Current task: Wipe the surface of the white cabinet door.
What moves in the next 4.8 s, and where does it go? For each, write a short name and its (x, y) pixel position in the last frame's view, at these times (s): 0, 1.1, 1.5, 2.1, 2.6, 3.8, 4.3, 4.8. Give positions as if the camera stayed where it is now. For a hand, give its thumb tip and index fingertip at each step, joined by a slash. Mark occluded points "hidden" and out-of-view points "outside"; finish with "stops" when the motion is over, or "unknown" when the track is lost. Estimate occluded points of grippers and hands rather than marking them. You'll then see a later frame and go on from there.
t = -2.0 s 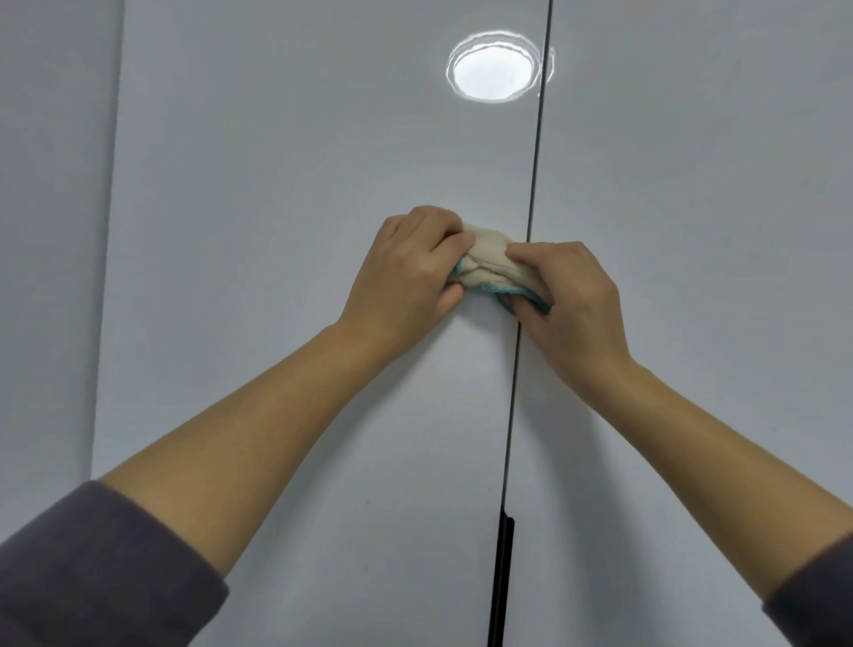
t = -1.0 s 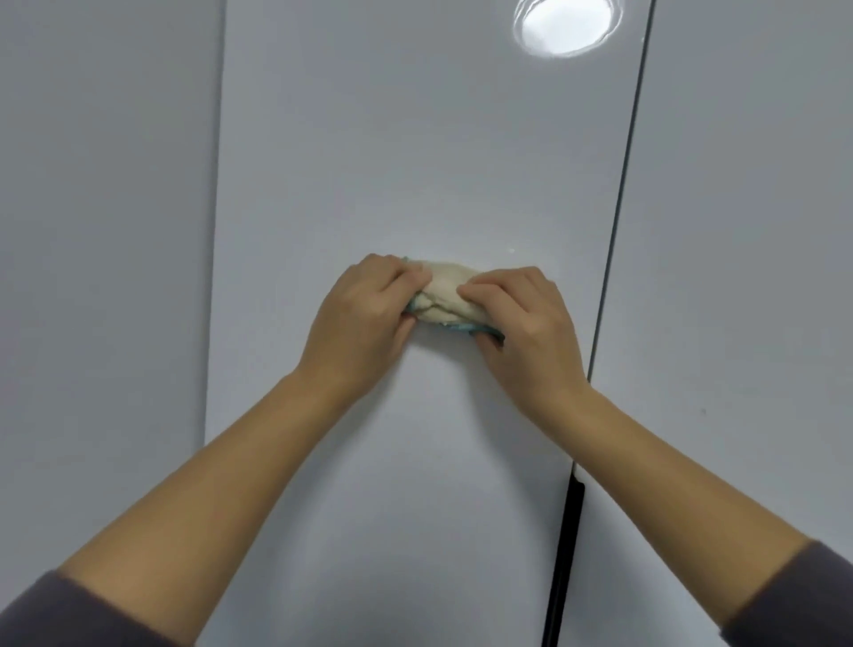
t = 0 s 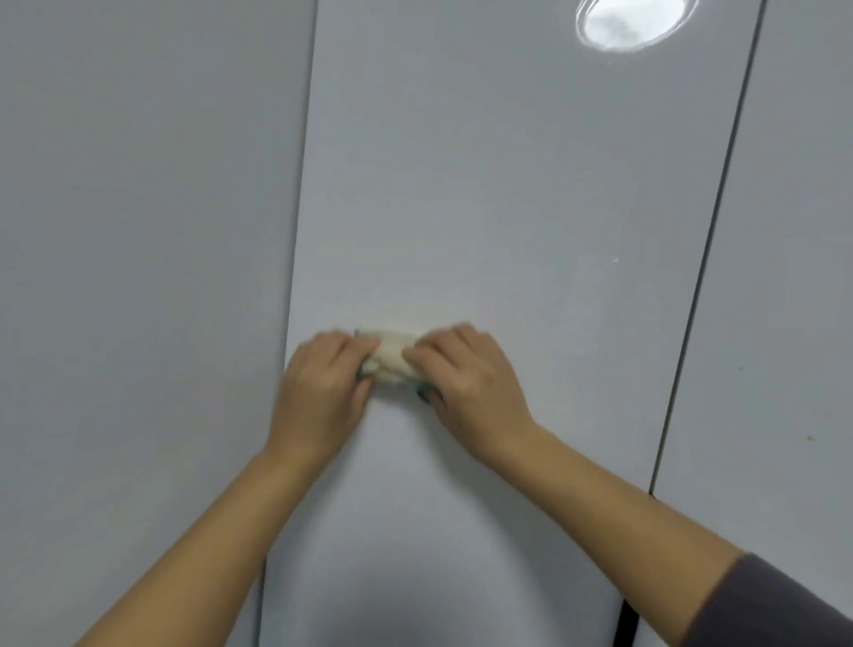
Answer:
cream cloth with blue trim: (392, 358) (308, 446) (355, 327) (321, 434) (304, 494) (412, 446) (449, 538) (495, 562)
left hand: (362, 368)/(368, 336) (277, 494)/(286, 448) (315, 352)/(328, 317) (294, 454)/(301, 419) (277, 536)/(288, 499) (381, 461)/(388, 433) (420, 541)/(427, 524) (466, 558)/(473, 551)
right hand: (425, 362)/(415, 352) (342, 444)/(330, 455) (390, 341)/(378, 337) (350, 435)/(345, 440) (335, 491)/(325, 508) (448, 451)/(437, 444) (484, 531)/(473, 523) (532, 563)/(520, 555)

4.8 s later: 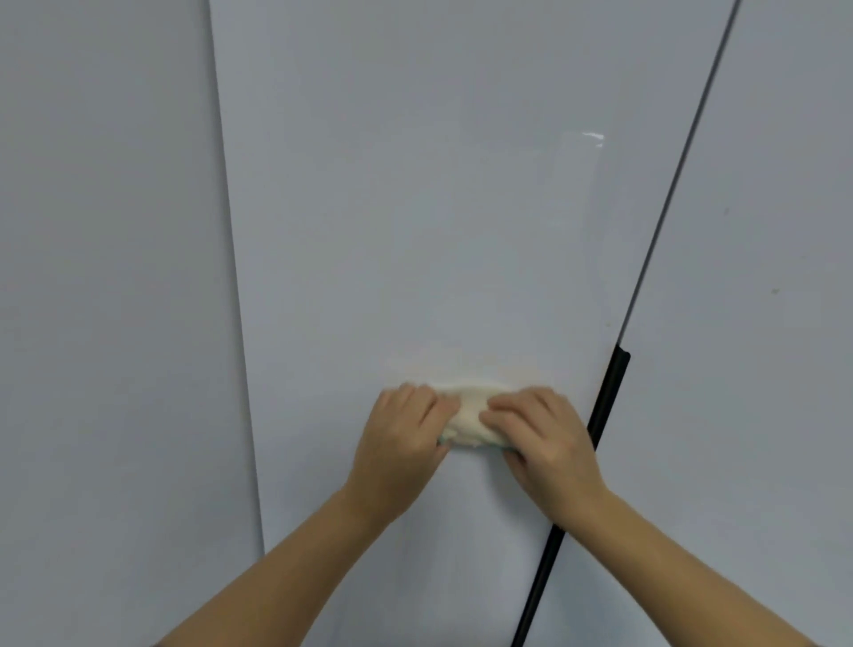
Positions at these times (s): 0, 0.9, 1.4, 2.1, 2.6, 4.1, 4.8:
cream cloth with blue trim: (469, 416) (519, 434) (550, 343) (532, 365) (503, 475) (521, 376) (451, 437)
left hand: (442, 415)/(448, 409) (489, 429)/(494, 423) (512, 352)/(526, 327) (503, 369)/(506, 348) (476, 463)/(479, 468) (493, 369)/(494, 360) (424, 434)/(426, 426)
right hand: (503, 415)/(492, 408) (558, 425)/(544, 421) (592, 354)/(575, 338) (564, 370)/(558, 348) (526, 480)/(522, 471) (554, 390)/(542, 369) (474, 436)/(469, 427)

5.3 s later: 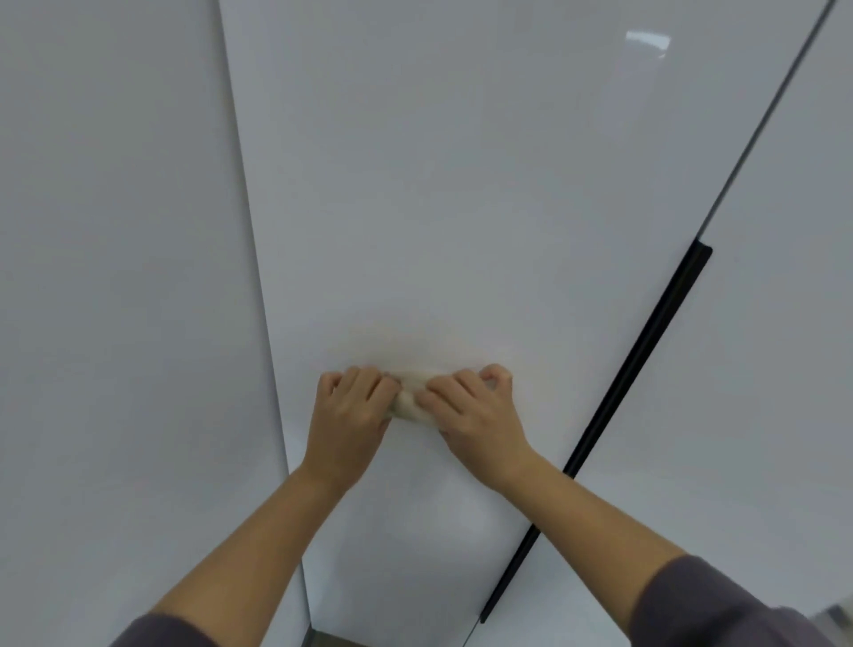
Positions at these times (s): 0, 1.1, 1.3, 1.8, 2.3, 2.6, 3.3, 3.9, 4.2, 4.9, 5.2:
cream cloth with blue trim: (409, 398) (369, 398) (364, 383) (325, 338) (301, 301) (304, 287) (301, 386) (304, 394) (304, 442) (317, 462) (327, 434)
left hand: (381, 393)/(384, 395) (334, 396)/(347, 394) (330, 376)/(341, 370) (296, 347)/(304, 340) (268, 313)/(274, 300) (273, 310)/(276, 270) (278, 398)/(277, 367) (278, 409)/(287, 388) (284, 457)/(291, 433) (296, 472)/(302, 455) (300, 443)/(307, 428)
right hand: (448, 387)/(429, 393) (409, 386)/(393, 396) (401, 368)/(387, 374) (366, 328)/(351, 341) (343, 278)/(332, 288) (343, 275)/(332, 290) (332, 371)/(321, 380) (339, 395)/(326, 396) (334, 443)/(324, 450) (344, 460)/(336, 464) (352, 442)/(344, 438)

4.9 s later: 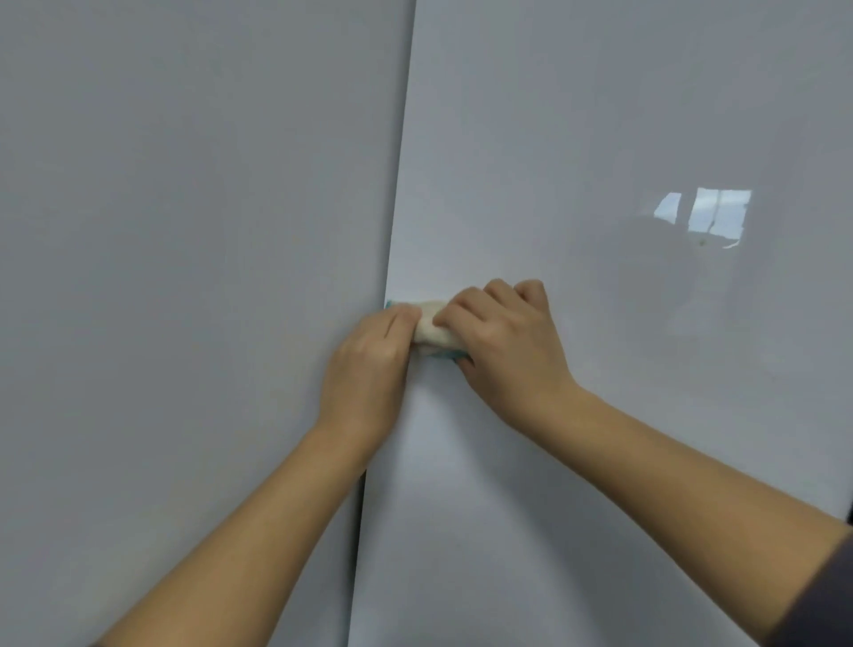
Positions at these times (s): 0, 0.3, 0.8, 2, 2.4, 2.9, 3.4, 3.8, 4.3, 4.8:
cream cloth with blue trim: (429, 328) (453, 267) (486, 384) (642, 408) (769, 248) (796, 304) (809, 286) (726, 561) (741, 480) (687, 512)
left hand: (396, 344)/(408, 318) (413, 281)/(425, 262) (460, 390)/(467, 357) (605, 406)/(603, 385) (680, 264)/(702, 238) (717, 303)/(734, 280) (731, 290)/(753, 269) (663, 535)/(692, 528) (668, 471)/(693, 459) (642, 485)/(644, 476)
right hand: (468, 332)/(458, 328) (488, 287)/(479, 266) (533, 375)/(513, 371) (711, 415)/(679, 399) outside/(821, 229) outside outside (759, 561)/(776, 556) (797, 500)/(784, 478) (745, 505)/(722, 493)

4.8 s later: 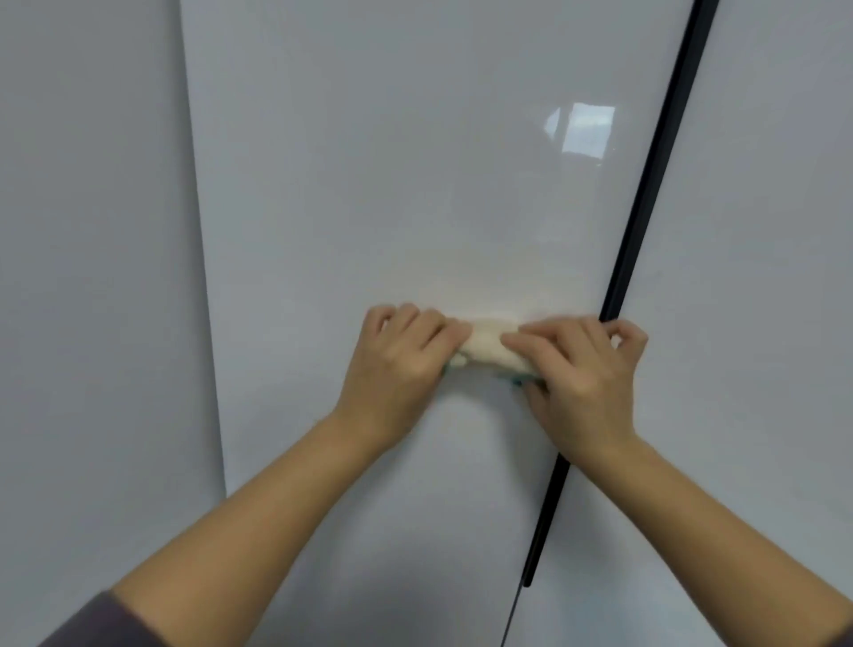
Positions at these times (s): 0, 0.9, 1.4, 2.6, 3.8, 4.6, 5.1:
cream cloth with blue trim: (486, 345) (377, 300) (333, 431) (244, 328) (293, 456) (398, 388) (426, 458)
left hand: (452, 328)/(457, 323) (345, 301)/(343, 283) (308, 428)/(307, 415) (195, 351)/(208, 343) (269, 461)/(274, 442) (359, 403)/(364, 379) (393, 459)/(399, 440)
right hand: (527, 332)/(513, 326) (410, 304)/(404, 289) (371, 402)/(361, 413) (294, 332)/(273, 334) (333, 437)/(322, 443) (445, 393)/(424, 383) (475, 441)/(454, 440)

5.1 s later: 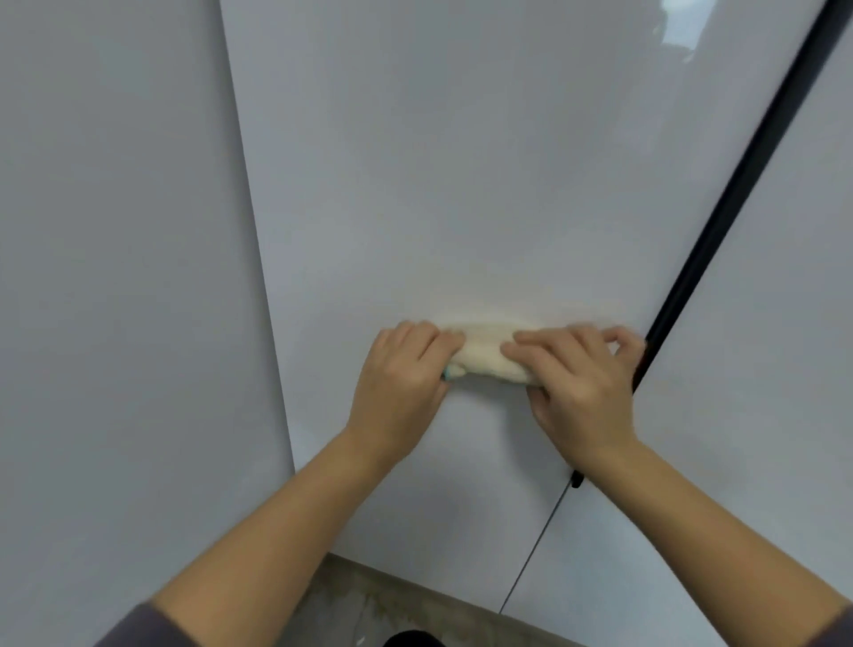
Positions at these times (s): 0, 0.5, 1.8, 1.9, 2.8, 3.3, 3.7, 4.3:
cream cloth with blue trim: (485, 352) (523, 412) (551, 408) (548, 406) (540, 421) (508, 519) (498, 549) (479, 589)
left hand: (449, 352)/(457, 332) (488, 399)/(495, 400) (496, 402)/(510, 380) (500, 410)/(493, 381) (514, 407)/(499, 412) (486, 508)/(474, 510) (476, 538)/(465, 542) (461, 583)/(451, 585)
right hand: (542, 337)/(518, 334) (567, 403)/(555, 405) (575, 438)/(586, 405) (575, 435)/(587, 400) (552, 455)/(561, 433) (521, 546)/(526, 527) (508, 570)/(512, 560) (487, 606)/(492, 605)

